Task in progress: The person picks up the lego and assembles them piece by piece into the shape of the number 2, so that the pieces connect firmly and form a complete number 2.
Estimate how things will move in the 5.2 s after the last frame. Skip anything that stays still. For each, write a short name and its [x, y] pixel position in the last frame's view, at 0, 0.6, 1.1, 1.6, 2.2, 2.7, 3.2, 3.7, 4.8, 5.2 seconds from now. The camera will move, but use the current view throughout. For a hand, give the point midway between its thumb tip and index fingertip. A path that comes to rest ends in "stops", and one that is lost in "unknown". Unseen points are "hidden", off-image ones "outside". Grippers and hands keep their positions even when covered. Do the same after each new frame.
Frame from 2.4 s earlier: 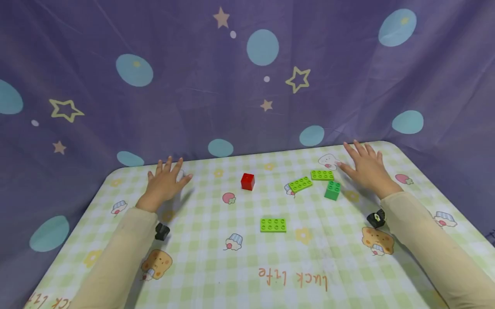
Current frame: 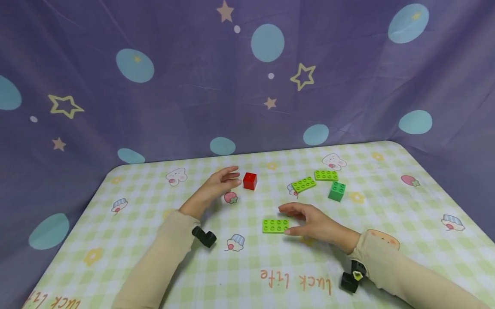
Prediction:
red square lego brick: [250, 181] [250, 181] [250, 181] [250, 182] [248, 189] [252, 195] [256, 208] [263, 217] [267, 219] [267, 218]
left hand: [234, 174] [241, 175] [242, 177] [243, 180] [241, 186] [243, 193] [248, 206] [256, 217] [260, 218] [262, 218]

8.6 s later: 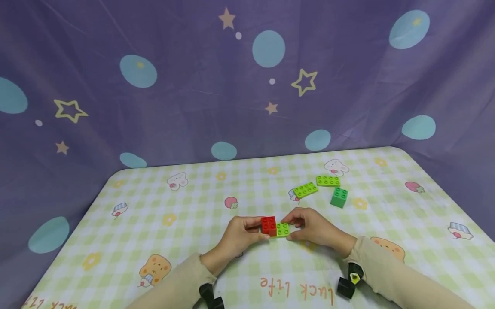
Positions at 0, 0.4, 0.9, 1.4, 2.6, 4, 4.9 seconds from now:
lime green lego plate: [328, 181] [328, 181] [328, 181] [328, 181] [328, 181] [329, 179] [319, 172]

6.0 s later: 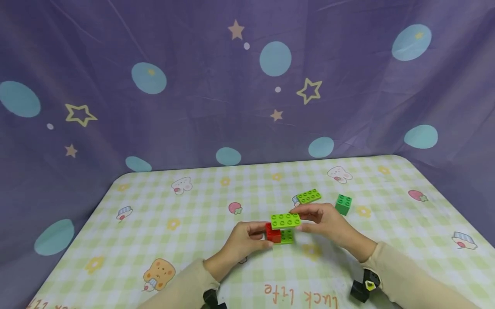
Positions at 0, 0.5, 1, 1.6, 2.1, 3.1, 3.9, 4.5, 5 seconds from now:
left hand: [268, 234] [267, 234] [268, 234] [268, 228] [269, 222] stops
right hand: [288, 219] [282, 224] stops

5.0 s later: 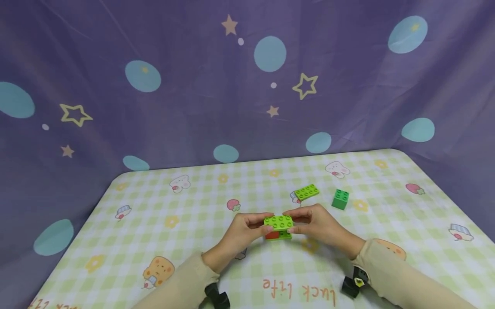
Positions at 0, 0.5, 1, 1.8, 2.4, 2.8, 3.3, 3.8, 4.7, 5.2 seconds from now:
dark green square lego brick: [340, 199] [340, 199] [340, 199] [340, 199] [339, 200] [325, 201] [306, 204] [291, 209] [285, 214] [285, 215]
right hand: [278, 222] [280, 222] [293, 207] [333, 190] [328, 197] [315, 199] [295, 203] [281, 208] [275, 220] [275, 221]

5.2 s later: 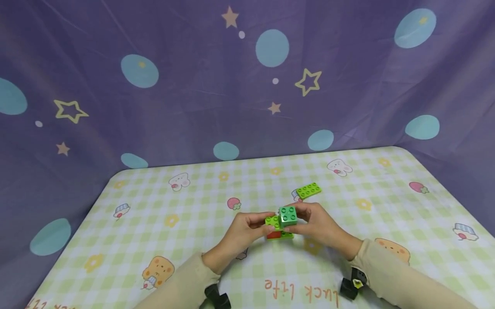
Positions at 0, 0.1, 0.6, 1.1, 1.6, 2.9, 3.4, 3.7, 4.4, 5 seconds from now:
right hand: [277, 221] [276, 221] [276, 221] [276, 220] [275, 221] [276, 223] [276, 223] [276, 223] [290, 215] [305, 183]

